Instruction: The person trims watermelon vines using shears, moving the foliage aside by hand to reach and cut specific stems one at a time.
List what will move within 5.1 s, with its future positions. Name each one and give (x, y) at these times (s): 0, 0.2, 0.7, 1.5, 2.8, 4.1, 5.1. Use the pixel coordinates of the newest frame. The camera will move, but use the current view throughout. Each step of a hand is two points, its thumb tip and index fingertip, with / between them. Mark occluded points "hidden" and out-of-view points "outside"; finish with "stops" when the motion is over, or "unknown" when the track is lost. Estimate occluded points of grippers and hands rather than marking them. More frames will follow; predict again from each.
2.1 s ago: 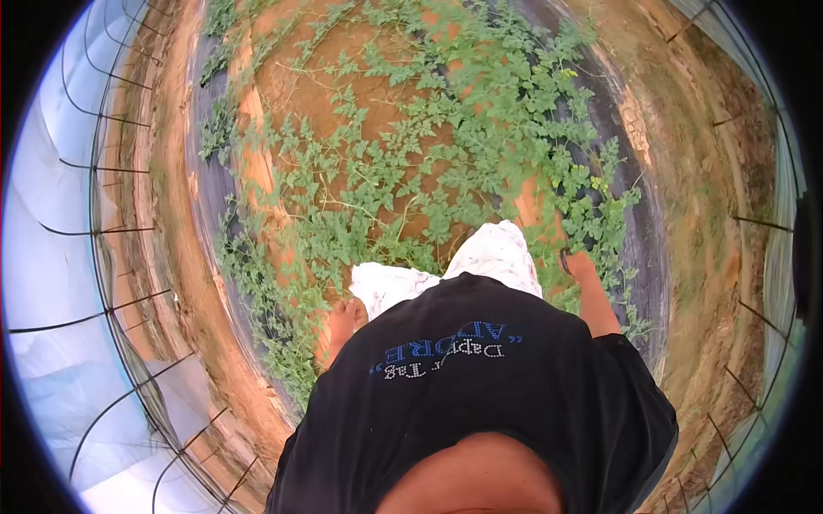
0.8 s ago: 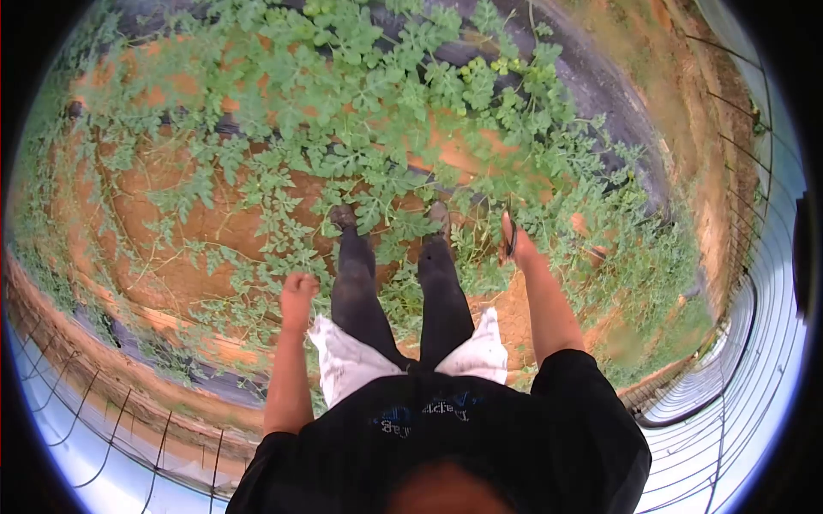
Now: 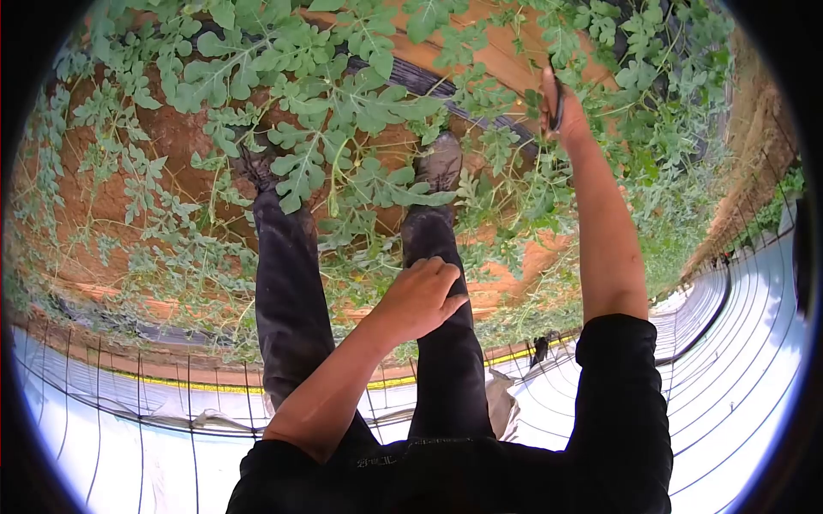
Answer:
black-handled shears: (554, 98) (596, 94) (608, 131) (573, 135) (562, 174) (551, 133) (450, 39)
right hand: (547, 67)/(540, 94) (599, 64)/(580, 85) (622, 113)/(598, 116) (575, 109)/(566, 131) (565, 156)/(565, 164) (541, 125)/(553, 125) (442, 42)/(463, 27)

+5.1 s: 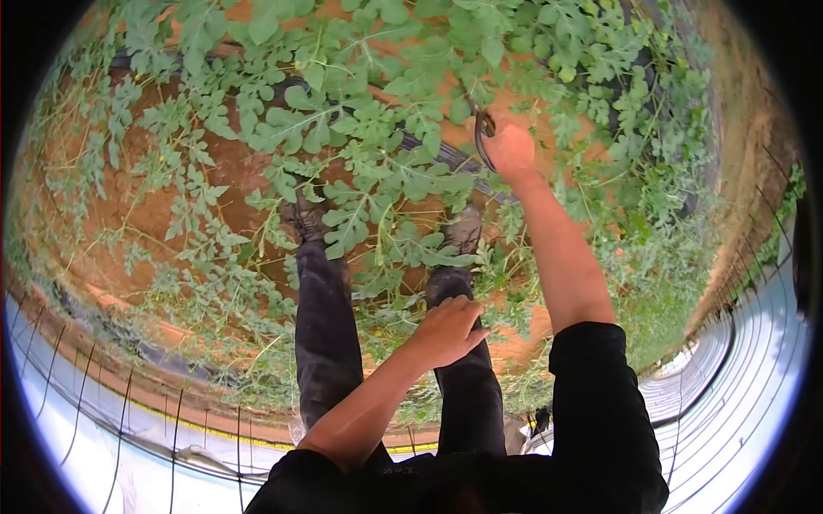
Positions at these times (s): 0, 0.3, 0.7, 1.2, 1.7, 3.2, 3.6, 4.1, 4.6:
black-handled shears: (481, 126) (544, 107) (528, 116) (530, 104) (525, 110) (571, 134) (570, 137) (561, 130) (540, 123)
right hand: (476, 128)/(491, 116) (541, 87)/(538, 96) (516, 99)/(533, 109) (520, 84)/(521, 104) (516, 91)/(518, 105) (568, 118)/(560, 132) (559, 122)/(555, 136) (547, 119)/(543, 133) (533, 105)/(532, 121)

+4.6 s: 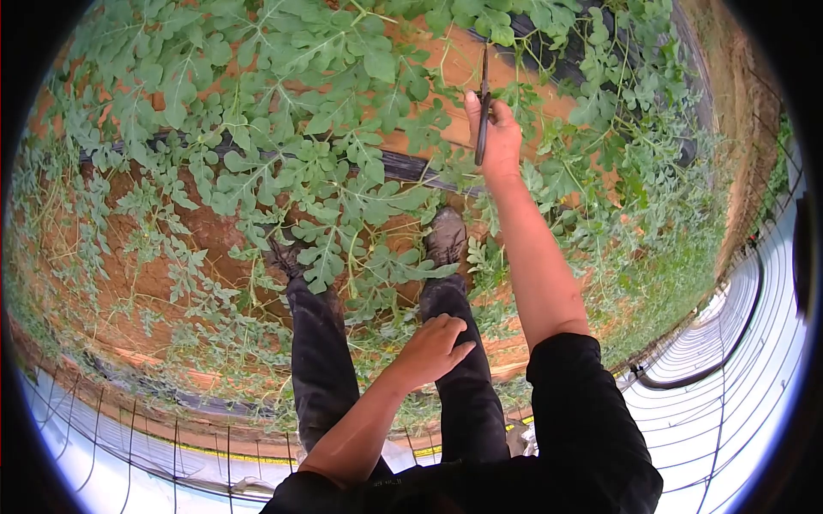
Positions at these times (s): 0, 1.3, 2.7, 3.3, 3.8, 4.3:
black-handled shears: (484, 111) (356, 115) outside outside outside outside
left hand: (470, 345)/(462, 328) (469, 348)/(460, 330) (468, 345)/(455, 320) (443, 345)/(435, 320) (430, 343)/(424, 315) (419, 340)/(411, 315)
right hand: (468, 94)/(476, 111) (344, 119)/(374, 107) (203, 12)/(241, 13) outside/(268, 7) outside outside

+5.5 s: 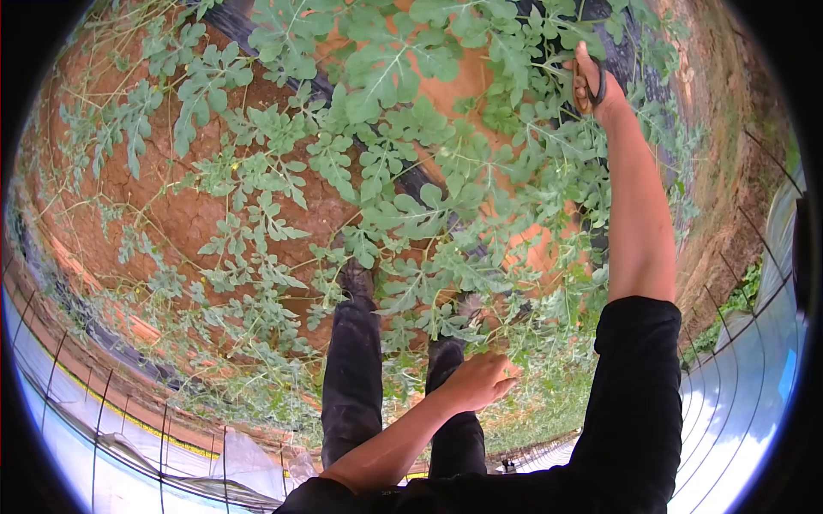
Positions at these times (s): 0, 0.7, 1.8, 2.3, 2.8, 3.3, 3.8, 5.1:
black-handled shears: (590, 75) (473, 189) (476, 217) (463, 189) (467, 182) (471, 189) (458, 269) (557, 219)
left hand: (513, 381)/(504, 367) (513, 387)/(505, 375) (524, 396)/(517, 378) stops
right hand: (575, 45)/(562, 69) (453, 181)/(476, 173) (453, 216)/(481, 212) (445, 172)/(454, 196) (443, 159)/(453, 185) (447, 171)/(459, 192) (445, 274)/(473, 257) (559, 194)/(540, 203)

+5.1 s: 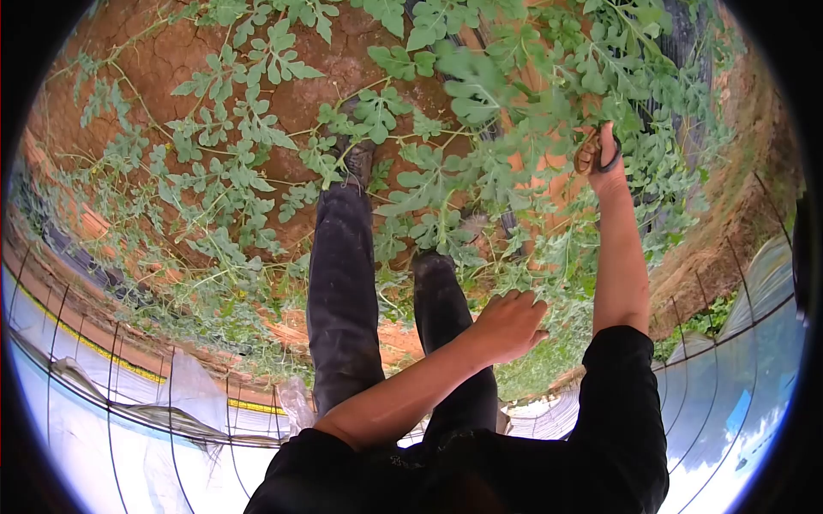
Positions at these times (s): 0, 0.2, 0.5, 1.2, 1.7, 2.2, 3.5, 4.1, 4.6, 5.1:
black-handled shears: (599, 146) (614, 149) (634, 152) (605, 155) (598, 138) (603, 135) (310, 191) (299, 187) (293, 157) (414, 240)
left hand: (541, 334)/(536, 309) (541, 334)/(536, 310) (540, 334)/(536, 311) (542, 333)/(537, 310) (544, 330)/(537, 308) (548, 327)/(541, 306) (582, 321)/(588, 289) (584, 356)/(607, 316) (586, 337)/(585, 319) (508, 357)/(507, 347)
right hand: (609, 121)/(584, 127) (624, 125)/(599, 127) (650, 136)/(620, 126) (603, 128)/(591, 144) (596, 119)/(588, 131) (600, 122)/(597, 133) (305, 201)/(307, 168) (275, 171)/(282, 167) (268, 178)/(304, 159) (391, 222)/(405, 249)

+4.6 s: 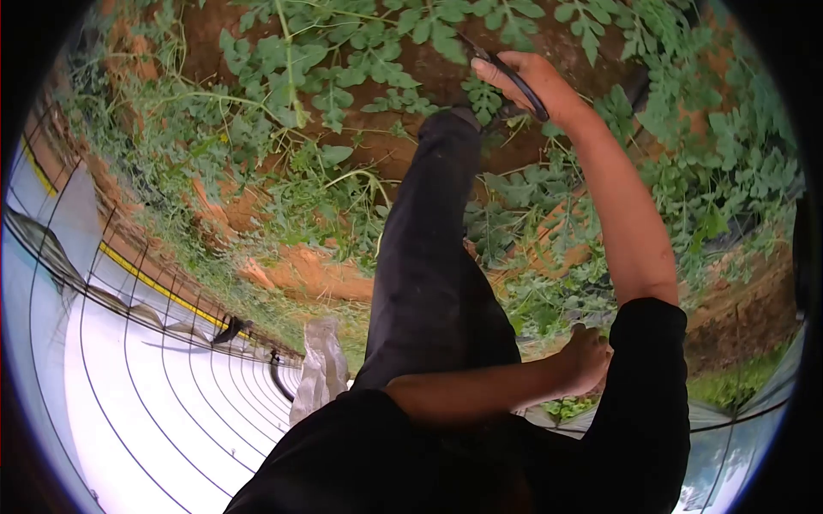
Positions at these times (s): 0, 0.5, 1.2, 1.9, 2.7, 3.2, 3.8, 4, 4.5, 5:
black-handled shears: (509, 78) (499, 224) (454, 207) (475, 209) (464, 271) (515, 351) (520, 359) (504, 358) (507, 366) (382, 163)
left hand: (593, 376)/(596, 364) (503, 363)/(503, 354) (498, 356)/(499, 339) (501, 369)/(503, 351) (484, 364)/(484, 356) (463, 411)/(469, 397) (477, 399)/(478, 387) (479, 399)/(482, 387) (416, 376)/(423, 360) (377, 306)/(375, 291)
right hand: (478, 69)/(496, 84) (505, 200)/(475, 222) (454, 181)/(434, 205) (472, 177)/(460, 196) (456, 257)/(443, 276) (529, 337)/(515, 335) (533, 352)/(510, 344) (517, 350)/(495, 343) (520, 351)/(502, 347) (335, 136)/(375, 154)

